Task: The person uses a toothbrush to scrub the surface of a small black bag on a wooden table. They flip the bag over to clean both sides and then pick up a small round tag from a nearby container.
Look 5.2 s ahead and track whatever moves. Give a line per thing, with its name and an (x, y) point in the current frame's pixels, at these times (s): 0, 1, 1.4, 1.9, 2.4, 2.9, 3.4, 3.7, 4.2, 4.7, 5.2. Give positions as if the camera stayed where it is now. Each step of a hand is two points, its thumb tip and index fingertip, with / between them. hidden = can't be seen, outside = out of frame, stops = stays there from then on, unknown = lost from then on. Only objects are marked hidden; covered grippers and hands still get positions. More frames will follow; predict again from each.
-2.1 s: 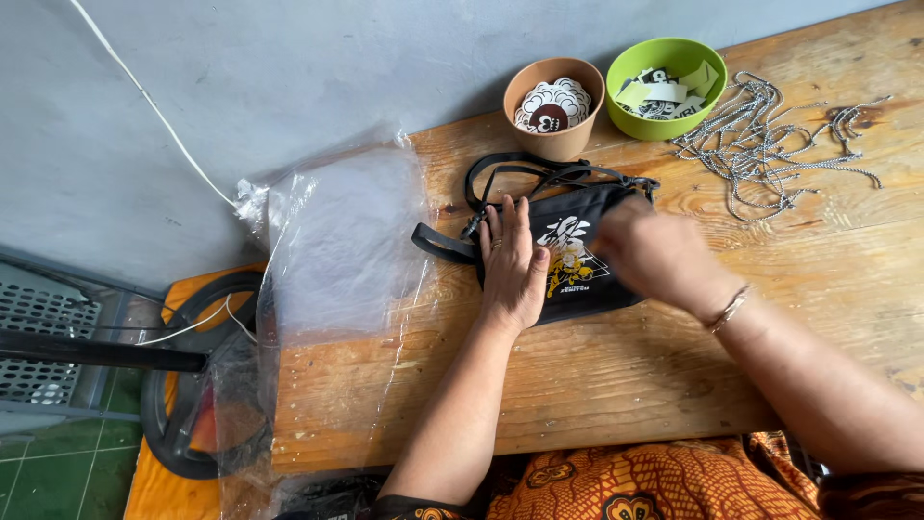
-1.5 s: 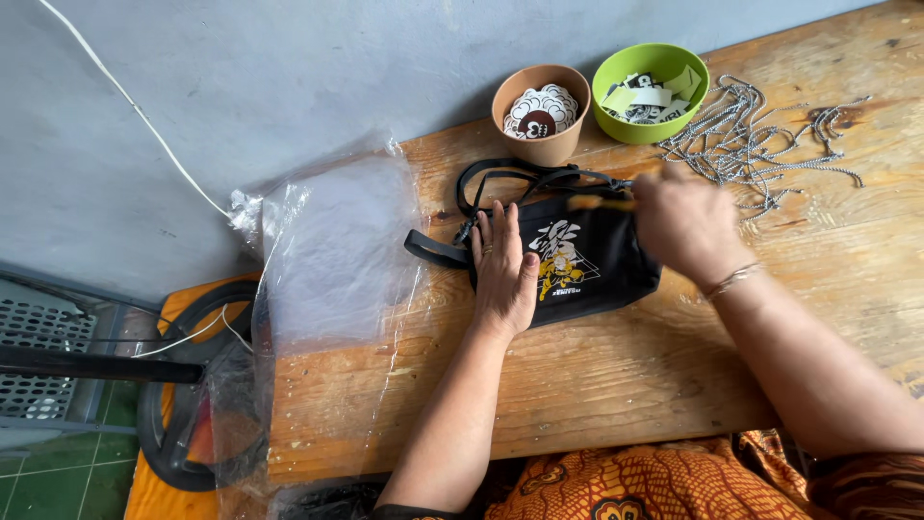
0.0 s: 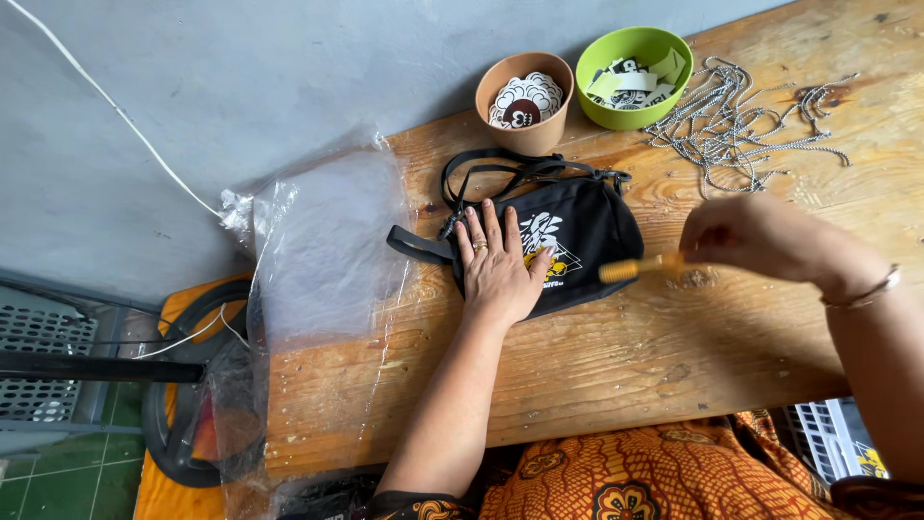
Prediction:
small black printed bag with strap: (556, 248) (549, 270) (554, 278) (552, 284) (557, 297) (536, 281) (535, 270) (534, 270) (563, 289) (569, 296) (568, 295)
orange toothbrush: (667, 264) (701, 212) stops
left hand: (549, 250)/(508, 208) (521, 223)/(503, 221) (530, 225)/(509, 218) (539, 238)/(508, 225) (540, 242)/(517, 246) (509, 218)/(492, 228) (502, 216)/(492, 228) (502, 214)/(491, 228) (542, 239)/(520, 230) (553, 251)/(530, 240) (544, 236)/(516, 239)
right hand: (686, 262)/(688, 260) (546, 220)/(538, 197) (555, 221)/(566, 205) (545, 222)/(562, 213) (546, 243)/(566, 252) (536, 256)/(519, 208) (532, 291)/(556, 224) (549, 281)/(554, 230) (590, 207)/(591, 188) (572, 223)/(568, 180) (648, 193)/(664, 188)

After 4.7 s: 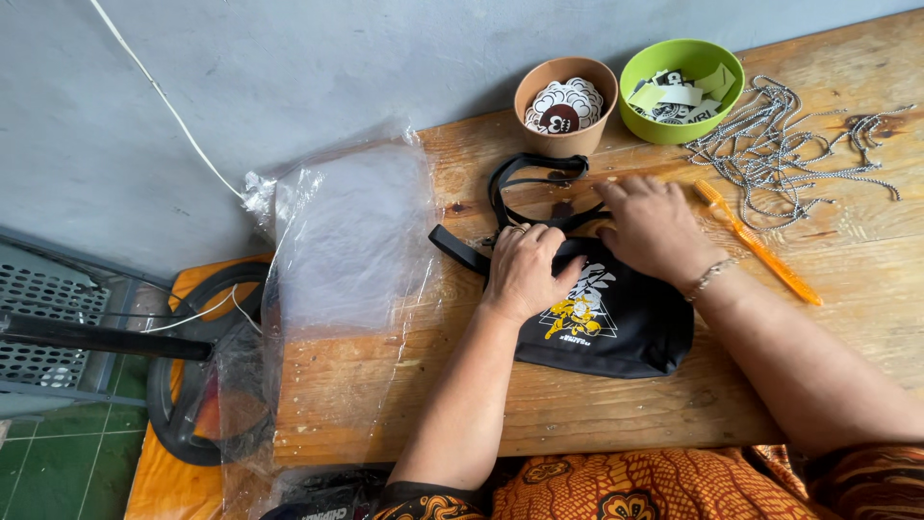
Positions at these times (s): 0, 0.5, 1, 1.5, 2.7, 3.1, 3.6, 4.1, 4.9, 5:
small black printed bag with strap: (593, 309) (593, 307) (592, 308) (592, 308) (597, 318) (602, 322) (608, 329) (603, 329) (606, 317) (606, 311)
left hand: (582, 262)/(559, 249) (575, 246)/(545, 247) (571, 246)/(549, 246) (553, 232)/(530, 241) (579, 243)/(554, 249) (583, 260)/(554, 243) (583, 261)/(570, 249) (585, 261)/(565, 244) (544, 223)/(540, 232) (526, 219)/(533, 228)
right hand: (602, 234)/(601, 190) (684, 210)/(700, 206) (610, 221)/(615, 214) (694, 232)/(684, 225) (601, 232)/(553, 195) (610, 213)/(611, 203) (614, 235)/(603, 202) (632, 208)/(635, 206) (587, 243)/(582, 226) (584, 239)/(577, 223)

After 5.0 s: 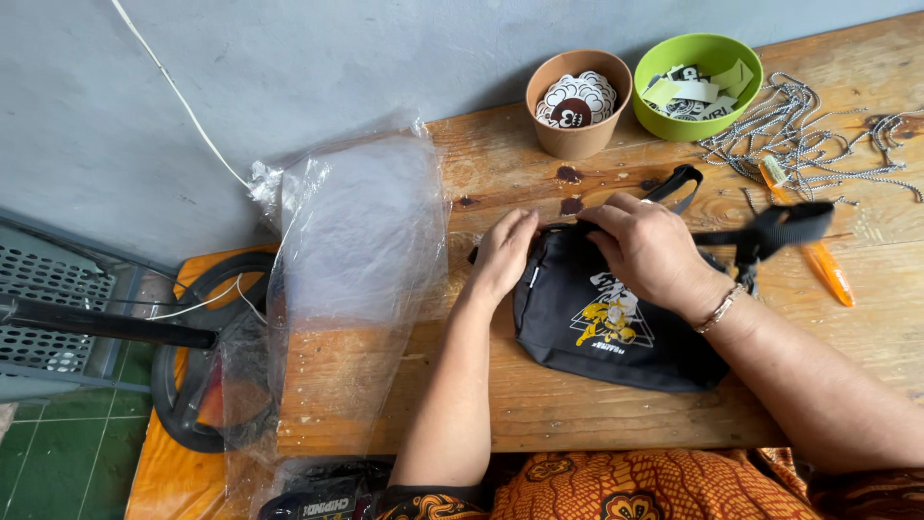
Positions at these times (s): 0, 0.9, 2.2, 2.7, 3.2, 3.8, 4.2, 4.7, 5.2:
small black printed bag with strap: (614, 309) (611, 306) (593, 303) (591, 315) (595, 316) stops
left hand: (535, 214)/(541, 224) (550, 240)/(545, 225) (549, 236)/(555, 223) (560, 244)/(543, 276) (556, 278)/(537, 277) (550, 274)/(539, 273) (556, 289)/(541, 250) (592, 280)/(590, 268) (593, 286)/(584, 277)
right hand: (593, 236)/(587, 220) (592, 239)/(596, 213) (581, 274)/(591, 253) (574, 264)/(576, 247) (586, 272)/(579, 252) (606, 278)/(611, 262) (610, 270)/(614, 255) (640, 223)/(638, 207) (659, 259)/(650, 250)

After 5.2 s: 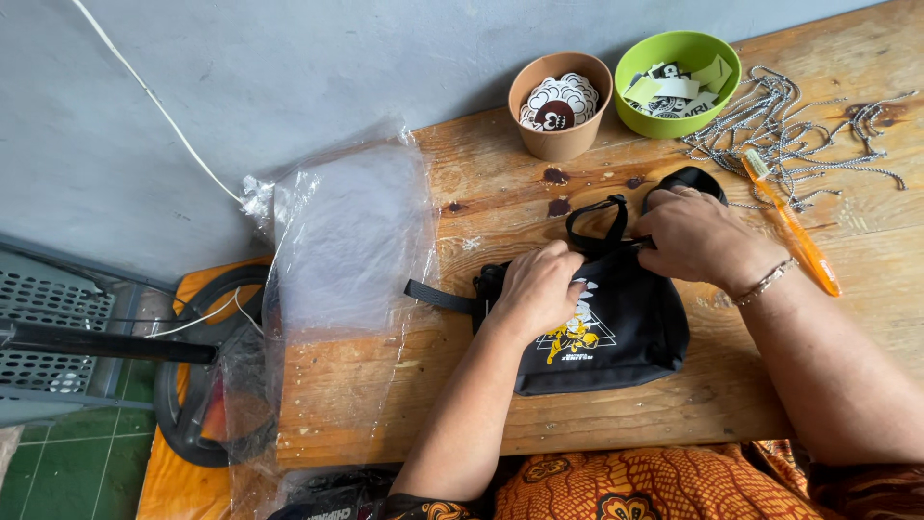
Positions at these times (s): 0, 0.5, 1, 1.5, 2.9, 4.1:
left hand: (581, 286)/(573, 277) (581, 285)/(574, 275) (585, 285)/(586, 260) (574, 278)/(592, 265) (598, 276)/(588, 274) (554, 233)/(544, 226)
right hand: (646, 256)/(637, 247) (626, 246)/(630, 235) (786, 110)/(769, 80) (669, 228)/(623, 190) (567, 240)/(559, 227) (595, 245)/(580, 242)

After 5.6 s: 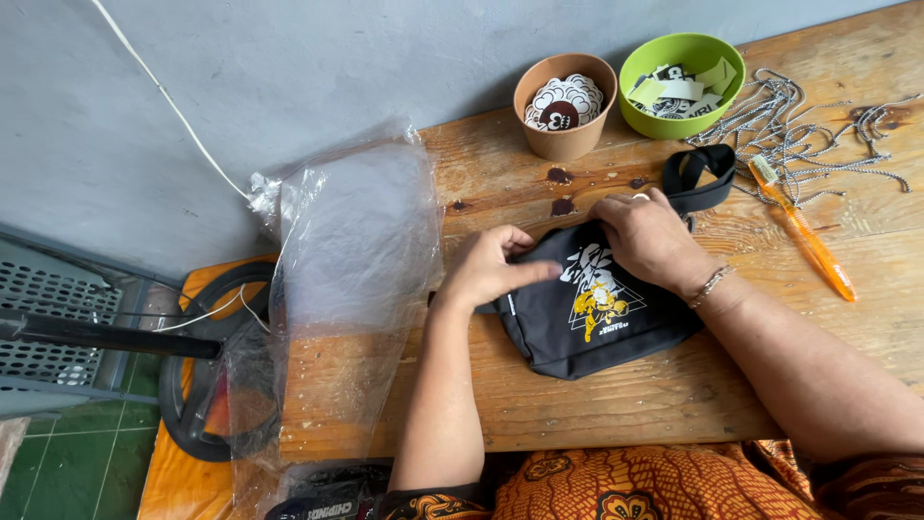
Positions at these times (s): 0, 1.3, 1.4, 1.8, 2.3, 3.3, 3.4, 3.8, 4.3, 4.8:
small black printed bag with strap: (595, 300) (608, 321) (606, 318) (609, 319) (601, 305) (580, 276) (581, 279) (575, 289) stops
left hand: (561, 273)/(535, 248) (561, 274)/(543, 272) (562, 268)/(547, 266) (568, 263)/(546, 261) (561, 249)/(539, 237) (615, 249)/(567, 203) (620, 249)/(571, 206) (621, 262)/(565, 205) (618, 262)/(562, 217) (636, 277)/(594, 242)
right hand: (603, 227)/(593, 221) (589, 279)/(582, 259) (584, 286)/(577, 259) (582, 282)/(593, 265) (578, 273)/(586, 258) (590, 242)/(595, 220) (594, 241)/(595, 221) (590, 239)/(581, 230) (604, 230)/(593, 214) (609, 203)/(596, 187)

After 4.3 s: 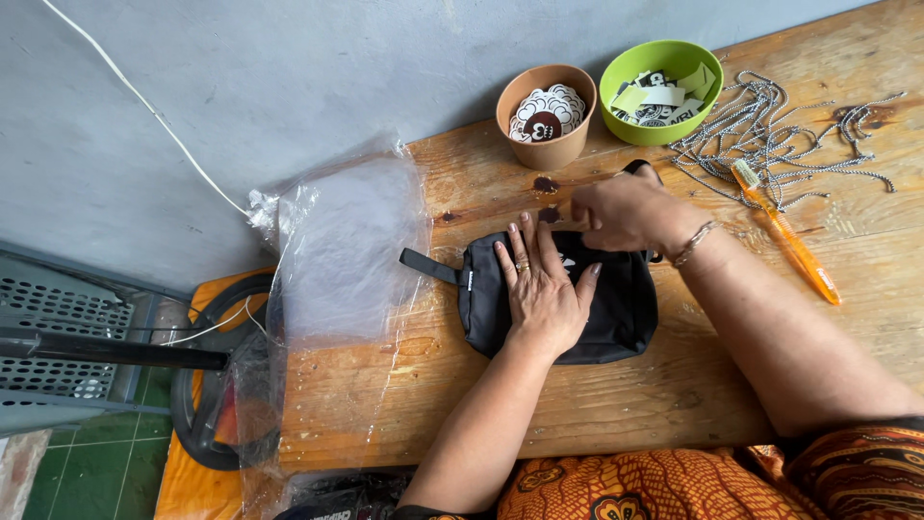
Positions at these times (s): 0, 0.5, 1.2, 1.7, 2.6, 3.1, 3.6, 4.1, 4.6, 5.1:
small black printed bag with strap: (560, 296) (561, 297) (561, 297) (560, 298) (558, 296) (557, 291) (546, 289) (551, 291) (547, 306) (536, 308)
left hand: (600, 270)/(544, 226) (619, 283)/(578, 249) (603, 272)/(573, 234) (608, 279)/(578, 230) (609, 277)/(583, 231) (578, 262)/(570, 226) (554, 257)/(544, 236) (555, 246)/(552, 245) (554, 250)/(537, 233) (534, 239)/(515, 231)
right hand: (587, 237)/(577, 221) (590, 211)/(577, 196) (580, 220)/(619, 189) (602, 191)/(601, 177) (582, 212)/(576, 205) (573, 218)/(579, 206) (559, 216)/(557, 193) (561, 228)/(551, 224) (570, 245)/(566, 232) (546, 242)/(555, 240)

